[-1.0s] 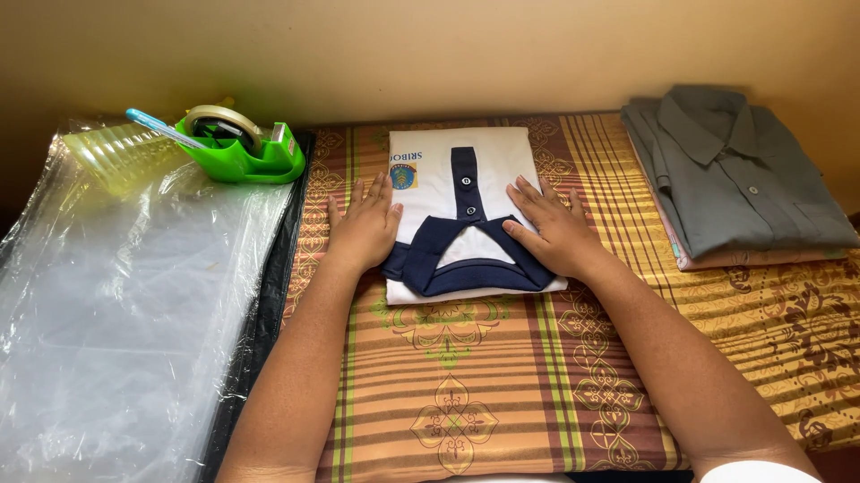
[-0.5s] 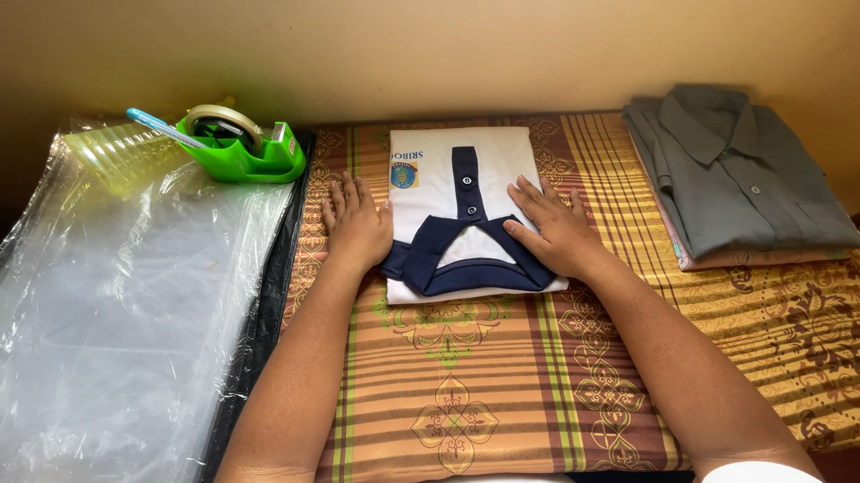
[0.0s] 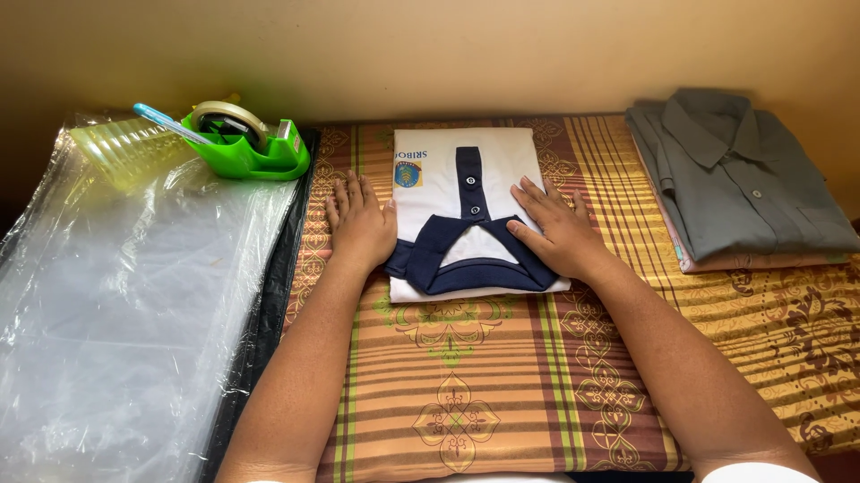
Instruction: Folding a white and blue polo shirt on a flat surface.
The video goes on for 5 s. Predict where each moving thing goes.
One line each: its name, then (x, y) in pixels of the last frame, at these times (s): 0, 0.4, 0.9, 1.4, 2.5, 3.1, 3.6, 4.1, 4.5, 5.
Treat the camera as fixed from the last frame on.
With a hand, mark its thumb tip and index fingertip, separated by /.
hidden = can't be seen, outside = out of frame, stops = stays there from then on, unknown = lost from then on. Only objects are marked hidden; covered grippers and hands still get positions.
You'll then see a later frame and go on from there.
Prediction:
white and navy polo shirt: (472, 212) (472, 212) (472, 212) (472, 212) (470, 213) (504, 258) (530, 273) (519, 261) (485, 268) (485, 268)
left hand: (391, 202)/(364, 179) (391, 201)/(364, 178) (380, 201)/(364, 179) (390, 198)/(370, 179) (388, 204)/(370, 182) (389, 185)/(387, 177) (468, 207)/(452, 209) (452, 276)/(445, 271) (514, 425)/(514, 423) (478, 211)/(470, 187)
right hand: (509, 224)/(511, 189) (503, 232)/(514, 190) (448, 317)/(442, 255) (457, 299)/(454, 280) (459, 281)/(457, 266) (559, 335)/(533, 326) (627, 334)/(609, 311) (588, 223)/(593, 159) (516, 166)/(517, 112) (476, 237)/(508, 188)

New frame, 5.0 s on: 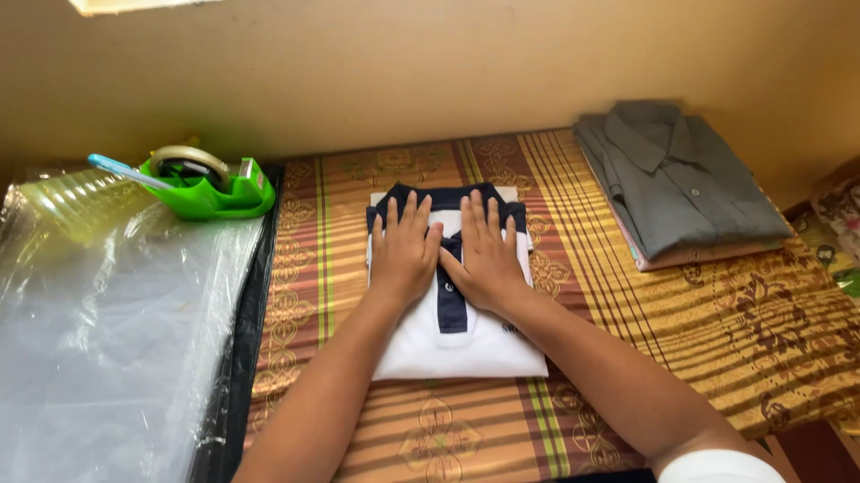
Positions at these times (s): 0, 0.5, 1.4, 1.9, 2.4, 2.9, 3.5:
white and navy polo shirt: (451, 282) (451, 282) (449, 286) (466, 278) (690, 156) (683, 166) (699, 185)
left hand: (437, 226)/(429, 204) (424, 227)/(393, 196) (397, 244)/(372, 258) (417, 239)/(398, 258) (622, 147)/(627, 157) (662, 218)/(629, 190) (560, 261)/(565, 241)
right hand: (438, 251)/(464, 202) (484, 209)/(526, 180) (508, 255)/(533, 248) (514, 249)/(528, 225) (748, 108)/(752, 94) (721, 147)/(736, 128) (646, 161)/(670, 140)

